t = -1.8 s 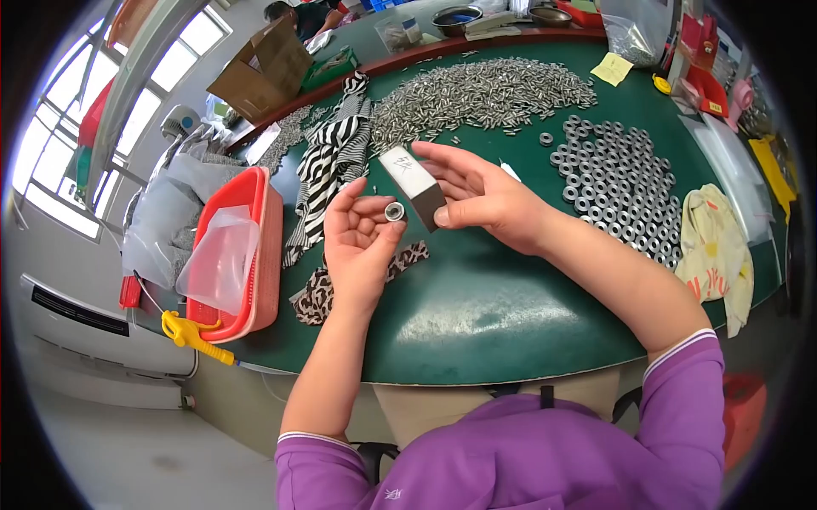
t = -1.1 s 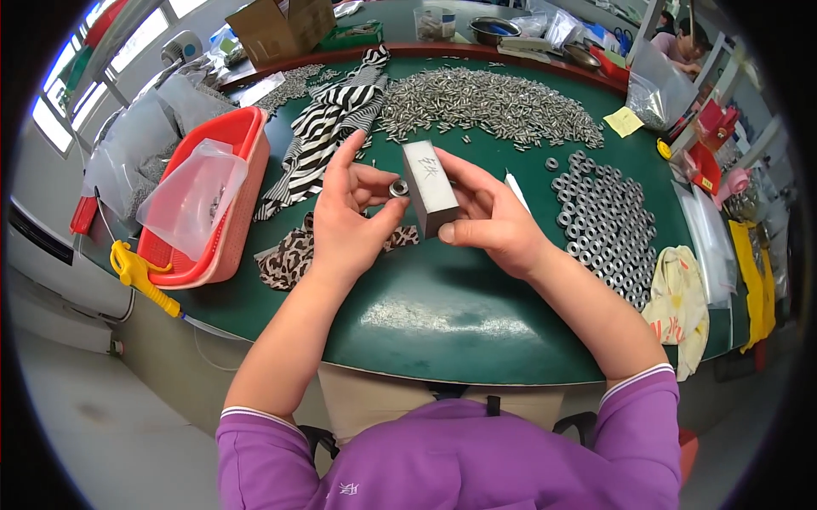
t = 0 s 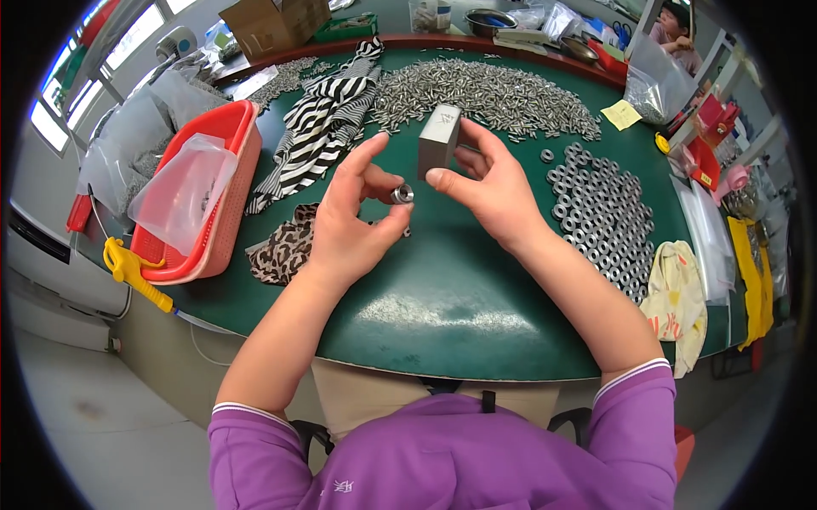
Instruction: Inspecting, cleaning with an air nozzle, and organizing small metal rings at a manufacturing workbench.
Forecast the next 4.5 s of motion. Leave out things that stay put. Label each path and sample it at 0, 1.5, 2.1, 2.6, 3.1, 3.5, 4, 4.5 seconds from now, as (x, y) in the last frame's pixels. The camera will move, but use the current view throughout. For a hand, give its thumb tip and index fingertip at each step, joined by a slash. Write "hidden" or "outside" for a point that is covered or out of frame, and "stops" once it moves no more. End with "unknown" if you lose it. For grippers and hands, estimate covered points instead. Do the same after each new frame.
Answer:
gray rectangular block with white label: (438, 144) (429, 161) (429, 154) (414, 157) (446, 136) (397, 206) (449, 140) (436, 166)
small shiny metal ring: (402, 194) (403, 191) (405, 189) (396, 190) (388, 175) (389, 176) (390, 178) (400, 194)
left hand: (403, 209)/(381, 137) (402, 207)/(372, 134) (409, 204)/(378, 136) (400, 201)/(372, 135) (381, 185)/(380, 164) (378, 185)/(372, 166) (375, 181)/(378, 163) (385, 190)/(387, 177)
right hand: (427, 182)/(452, 126) (436, 214)/(434, 123) (431, 210)/(434, 123) (421, 206)/(429, 124) (447, 170)/(467, 115) (412, 238)/(410, 155) (460, 174)/(454, 112) (451, 193)/(433, 140)

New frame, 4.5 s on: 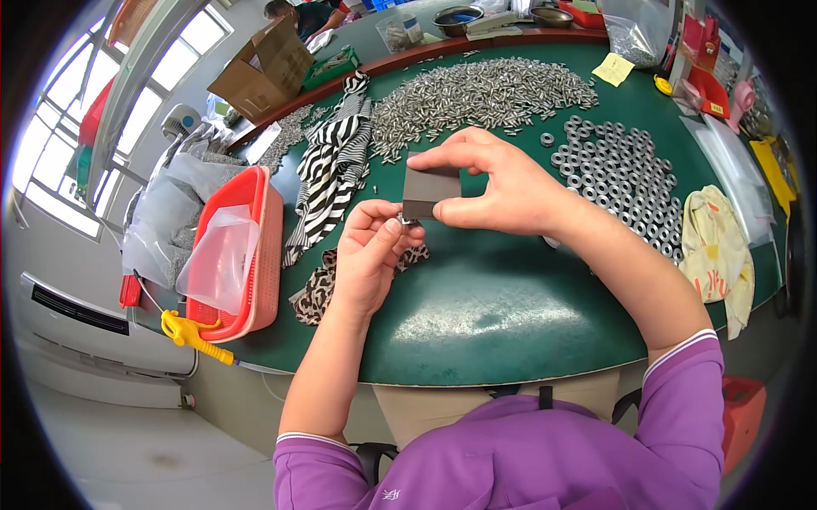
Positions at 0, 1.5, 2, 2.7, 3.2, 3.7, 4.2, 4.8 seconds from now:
gray rectangular block with white label: (431, 187) (433, 204) (427, 213) (432, 201) (426, 191) (451, 187) (452, 154) (436, 146)
small shiny metal ring: (407, 221) (405, 232) (403, 228) (399, 223) (421, 234) (408, 229) (397, 219) (376, 203)
left hand: (393, 221)/(392, 208) (401, 231)/(388, 213) (398, 227)/(388, 210) (386, 224)/(377, 210) (408, 230)/(398, 213) (398, 231)/(386, 214) (391, 229)/(375, 209) (371, 208)/(364, 194)
right hand: (451, 209)/(422, 162) (464, 222)/(417, 183) (456, 236)/(412, 193) (460, 222)/(419, 178) (453, 218)/(410, 173) (479, 207)/(437, 173) (466, 191)/(437, 141) (453, 177)/(430, 119)

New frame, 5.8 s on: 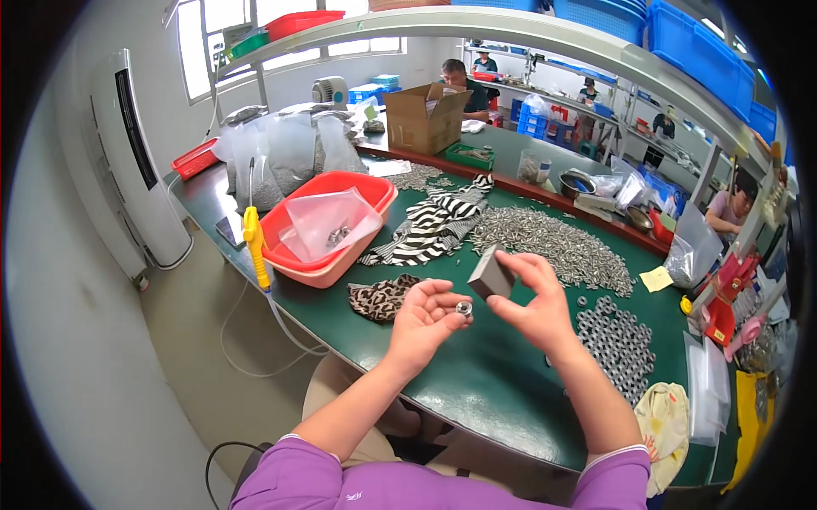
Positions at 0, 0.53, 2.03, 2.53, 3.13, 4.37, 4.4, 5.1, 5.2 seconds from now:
gray rectangular block with white label: (492, 275) (463, 296) (448, 307) (466, 291) (451, 304) stops
left hand: (457, 312)/(443, 282) (454, 312)/(439, 276) (436, 301)/(425, 268) (441, 304)/(427, 269) (431, 299)/(419, 265) (435, 307)/(428, 275) stops
right hand: (492, 305)/(500, 256) (471, 330)/(473, 278) (452, 344)/(455, 289) (467, 322)/(473, 275) (448, 337)/(455, 286) (455, 330)/(462, 283) (454, 333)/(460, 284) stops

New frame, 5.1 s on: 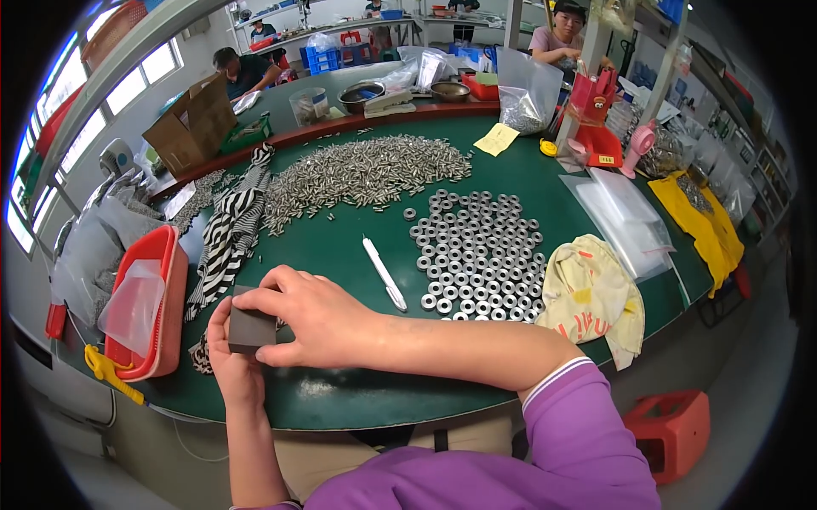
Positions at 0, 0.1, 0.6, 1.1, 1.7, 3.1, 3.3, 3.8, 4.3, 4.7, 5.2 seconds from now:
gray rectangular block with white label: (253, 320) (253, 322) (258, 299) (243, 333) (246, 333) (244, 353) (253, 313) (238, 326) (232, 342) (243, 318) (257, 325)
left hand: (251, 331)/(232, 300) (250, 331)/(231, 300) (243, 331)/(227, 300) (236, 329)/(224, 304) (240, 331)/(227, 305) (226, 328)/(226, 304) (239, 334)/(230, 304) (224, 330)/(227, 296) (222, 335)/(229, 304) (237, 335)/(221, 299) (257, 331)/(238, 305)
right hand: (271, 357)/(245, 301) (271, 356)/(245, 301) (270, 339)/(247, 284) (268, 359)/(239, 305) (269, 358)/(240, 304) (266, 375)/(232, 328) (265, 352)/(239, 303) (256, 353)/(232, 304) (253, 373)/(228, 321) (257, 348)/(239, 297) (274, 355)/(251, 302)

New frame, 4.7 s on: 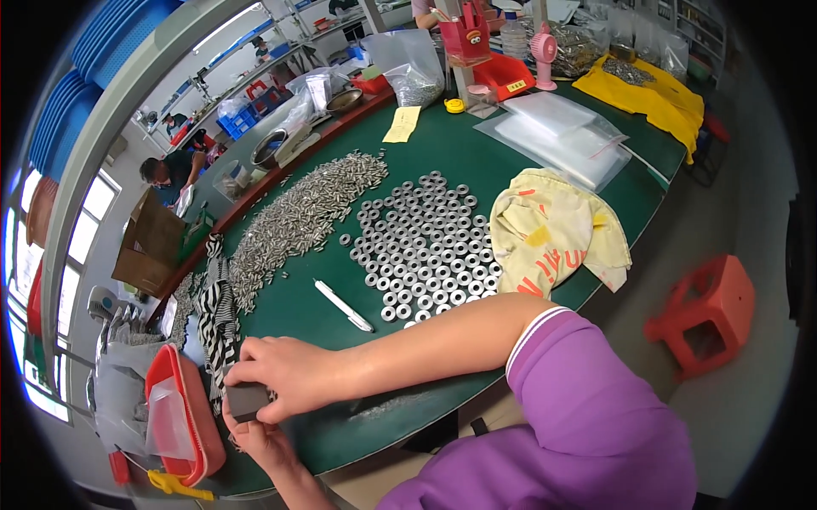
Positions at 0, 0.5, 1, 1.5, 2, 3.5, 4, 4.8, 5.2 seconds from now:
gray rectangular block with white label: (246, 395) (260, 396) (253, 387) (256, 414) (252, 387) (255, 391) (256, 404) (254, 377) (257, 399)
left hand: (254, 410)/(230, 386) (268, 399)/(246, 384) (263, 404)/(243, 388) (254, 405)/(236, 389) (262, 405)/(242, 387) (266, 395)/(248, 380) stops
right hand: (268, 414)/(237, 380) (284, 414)/(247, 380) (280, 409)/(241, 375) (284, 427)/(238, 395) (279, 410)/(237, 375) (279, 406)/(240, 370) (283, 417)/(240, 383) (281, 402)/(242, 368) (286, 409)/(243, 377)

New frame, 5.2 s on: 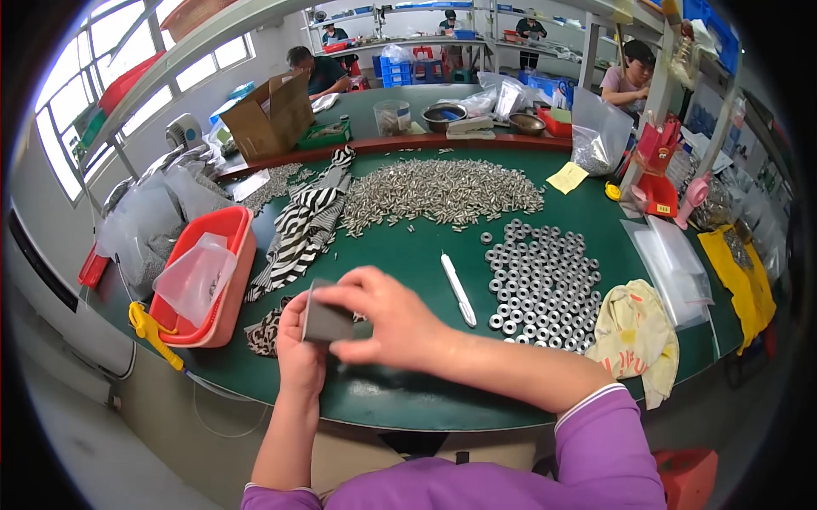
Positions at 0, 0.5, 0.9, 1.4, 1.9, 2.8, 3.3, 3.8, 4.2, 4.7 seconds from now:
gray rectangular block with white label: (328, 314) (352, 265) (347, 276) (350, 269) (327, 313) (326, 324) (353, 270) (321, 332) (337, 292) (360, 265)
right hand: (348, 340)/(330, 285) (363, 292)/(355, 239) (364, 310)/(350, 257) (365, 306)/(353, 253) (353, 346)/(327, 292) (352, 350)/(325, 298) (367, 300)/(358, 250) (345, 358)/(321, 304) (354, 327)/(339, 274) (365, 299)/(359, 252)

